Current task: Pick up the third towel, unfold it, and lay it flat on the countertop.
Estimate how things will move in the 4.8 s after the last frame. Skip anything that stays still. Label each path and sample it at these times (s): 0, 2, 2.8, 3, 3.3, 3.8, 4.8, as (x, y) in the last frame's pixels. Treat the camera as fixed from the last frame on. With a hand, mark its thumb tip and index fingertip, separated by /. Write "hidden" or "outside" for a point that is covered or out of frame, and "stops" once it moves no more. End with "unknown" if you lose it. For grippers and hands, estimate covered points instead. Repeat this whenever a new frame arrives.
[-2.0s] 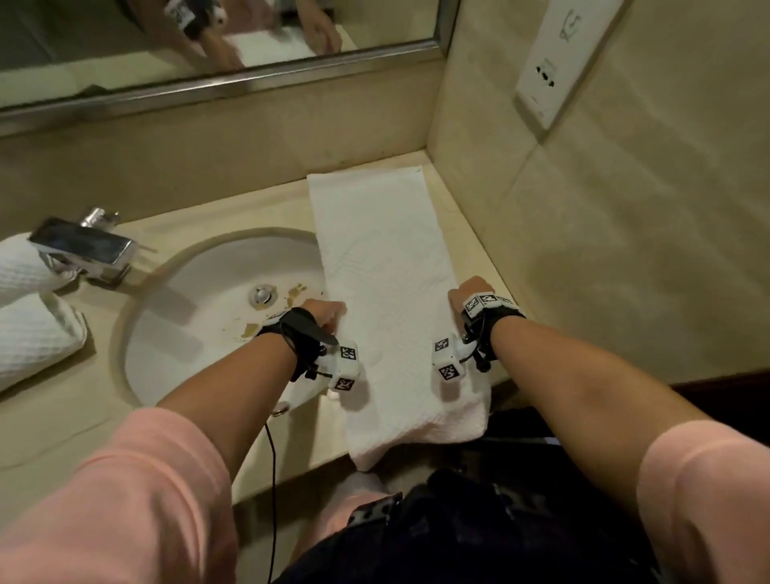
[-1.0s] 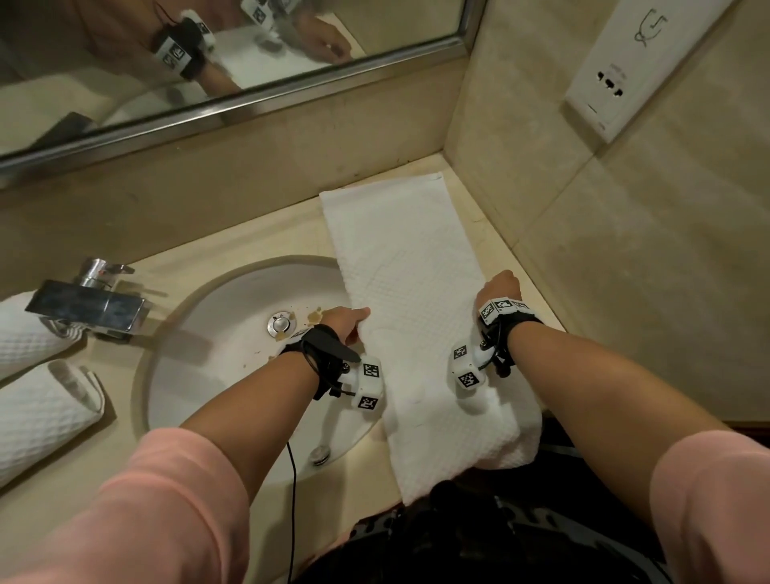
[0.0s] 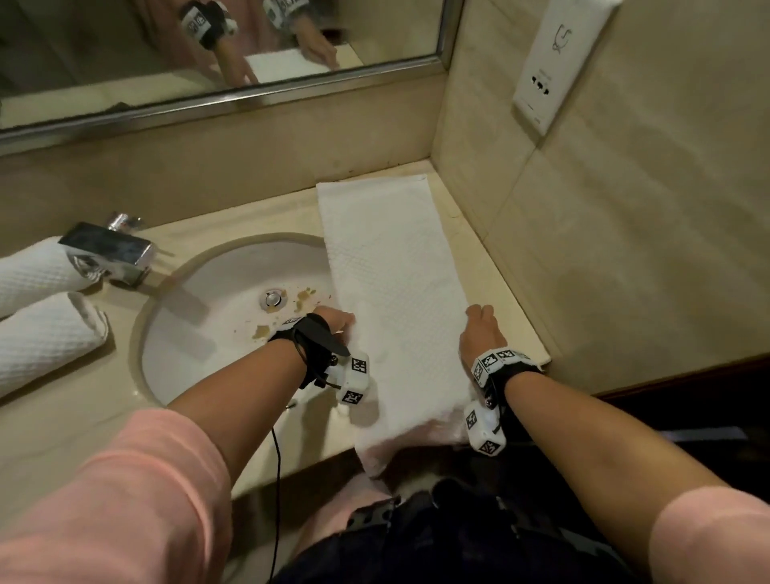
white textured towel: (398, 311) (414, 338) (417, 362) (421, 370) (416, 362) (422, 383) (428, 432)
left hand: (355, 321)/(349, 325) (394, 465)/(395, 468) (423, 508)/(404, 482) (424, 524)/(409, 502) (418, 493)/(419, 492) (441, 516)/(444, 498) (416, 573)/(415, 559)
right hand: (475, 333)/(470, 314) (494, 386)/(487, 397) (500, 408)/(497, 412) (502, 415)/(497, 409) (491, 428)/(497, 435) (499, 487)/(500, 484) (535, 551)/(541, 555)

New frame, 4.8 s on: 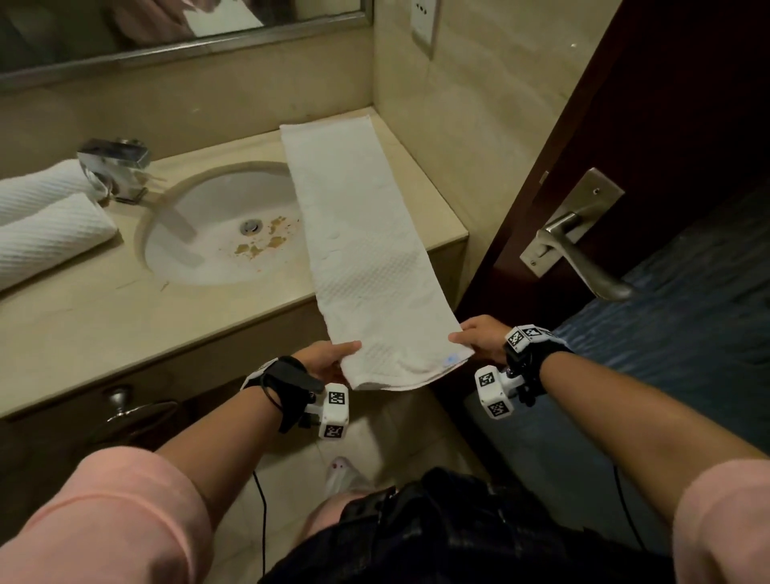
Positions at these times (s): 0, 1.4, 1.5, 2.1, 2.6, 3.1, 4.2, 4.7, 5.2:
white textured towel: (362, 255) (381, 260) (381, 260) (384, 261) (384, 261) (383, 260) (383, 263) (384, 261) (381, 256)
left hand: (358, 347)/(361, 352) (339, 379)/(338, 373) (337, 380)/(336, 373) (345, 369)/(340, 366) (352, 373)/(346, 366) (343, 388)/(347, 385) (354, 400)/(351, 387) (350, 375)/(349, 378) (349, 364)/(353, 375)
right hand: (449, 340)/(455, 345) (459, 342)/(458, 339) (457, 344)/(457, 343) (461, 352)/(462, 349) (460, 353)/(462, 357) (469, 351)/(473, 345) (476, 363)/(458, 358) (472, 359)/(467, 350) (462, 346)/(456, 348)

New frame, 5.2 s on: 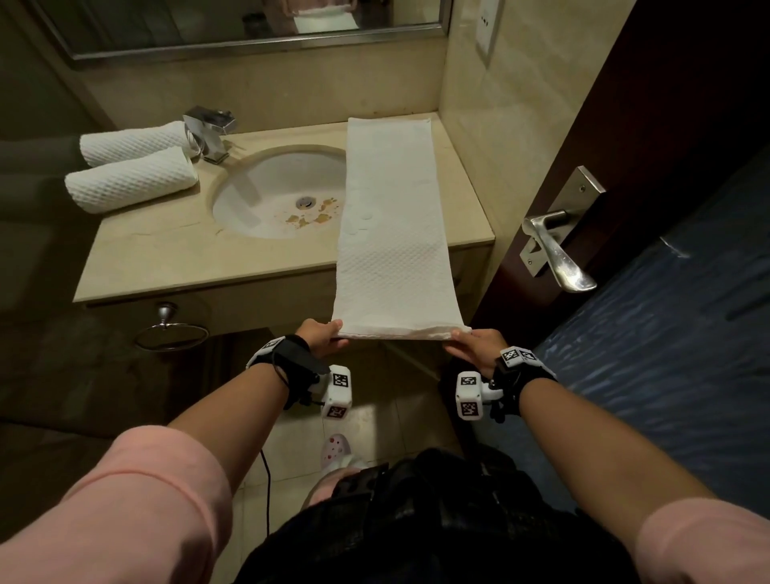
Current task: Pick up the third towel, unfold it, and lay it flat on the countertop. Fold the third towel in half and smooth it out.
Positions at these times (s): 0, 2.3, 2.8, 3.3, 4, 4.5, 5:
white textured towel: (392, 234) (386, 215) (389, 211) stops
left hand: (343, 323)/(343, 332) (395, 314)/(406, 283) (395, 310)/(402, 307) (396, 309)/(399, 300) (401, 316)/(394, 303) (396, 316)/(394, 299) (379, 302)/(383, 294)

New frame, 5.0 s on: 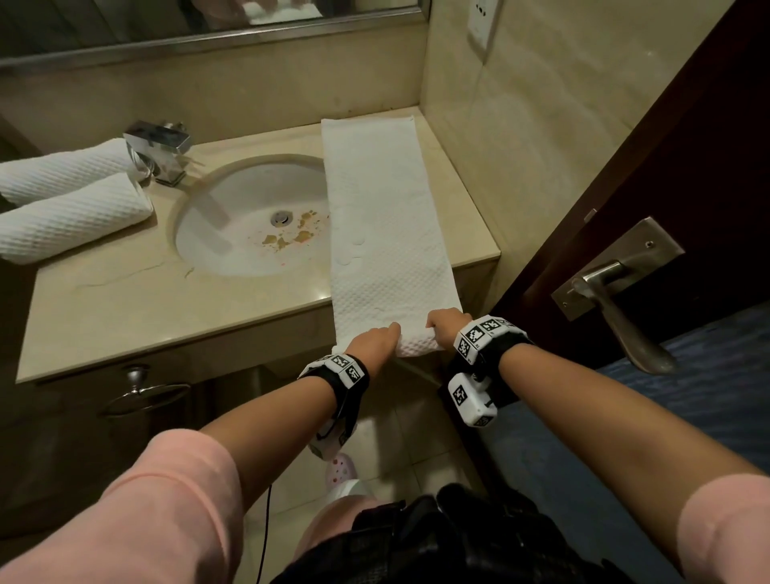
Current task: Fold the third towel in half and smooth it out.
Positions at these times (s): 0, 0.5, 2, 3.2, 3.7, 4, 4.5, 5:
white textured towel: (385, 234) (385, 232) (374, 225) (379, 214) (381, 216) (381, 215) stops
left hand: (389, 346)/(391, 334) (400, 355)/(397, 331) (384, 325)/(383, 318) (387, 322)/(386, 307) (384, 322)/(382, 303) (372, 308)/(381, 302) (385, 313)/(384, 292) (379, 305)/(382, 282)
right hand: (438, 334)/(430, 327) (440, 325)/(438, 322) (429, 330)/(424, 311) (419, 348)/(412, 305) (419, 303)/(413, 306) (419, 307)/(411, 304) (427, 311)/(417, 296) (423, 290)/(415, 280)

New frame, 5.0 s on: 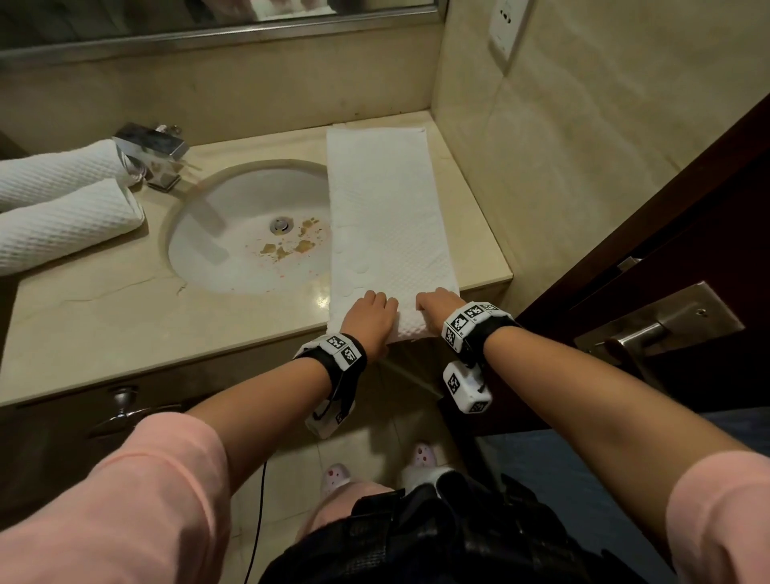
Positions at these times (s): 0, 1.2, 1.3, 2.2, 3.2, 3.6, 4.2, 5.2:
white textured towel: (389, 229) (387, 225) (387, 225) (384, 219) (384, 217) (384, 210) (387, 205) (377, 196)
left hand: (383, 332)/(387, 307) (385, 319)/(385, 298) (384, 320)/(383, 299) (380, 337)/(378, 299) (382, 309)/(370, 285) (376, 316)/(372, 278) (372, 296)/(372, 273) (374, 282)/(368, 273)
right hand: (431, 317)/(422, 304) (432, 327)/(419, 309) (430, 323)/(418, 306) (418, 310)/(417, 304) (418, 289)/(413, 286) (418, 290)/(418, 284) (414, 295)/(411, 281) (397, 266)/(392, 258)

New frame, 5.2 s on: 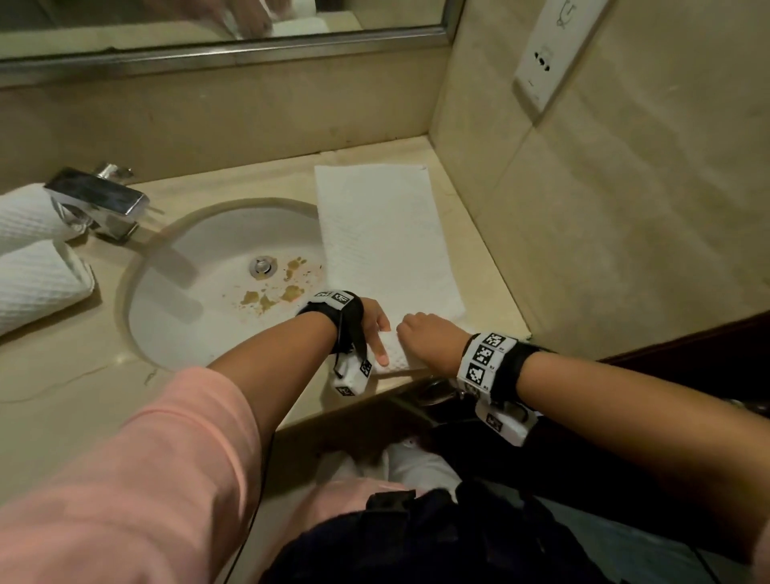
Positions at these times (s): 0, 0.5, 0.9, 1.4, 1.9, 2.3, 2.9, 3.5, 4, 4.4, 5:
left hand: (390, 367)/(379, 348) (389, 359)/(369, 340) (375, 353)/(386, 311) (391, 345)/(390, 327) (387, 346)/(387, 322) (380, 335)/(388, 315) (386, 354)/(385, 320) (389, 349)/(384, 311) (373, 329)/(393, 291) (377, 315)/(381, 295) (375, 307)/(382, 292)
right hand: (414, 343)/(406, 331) (428, 354)/(393, 323) (410, 355)/(389, 311) (410, 354)/(393, 313) (421, 348)/(406, 325) (430, 345)/(417, 327) (427, 341)/(419, 314) (422, 349)/(411, 302) (429, 321)/(404, 286) (423, 322)/(407, 301) (403, 281)/(422, 282)

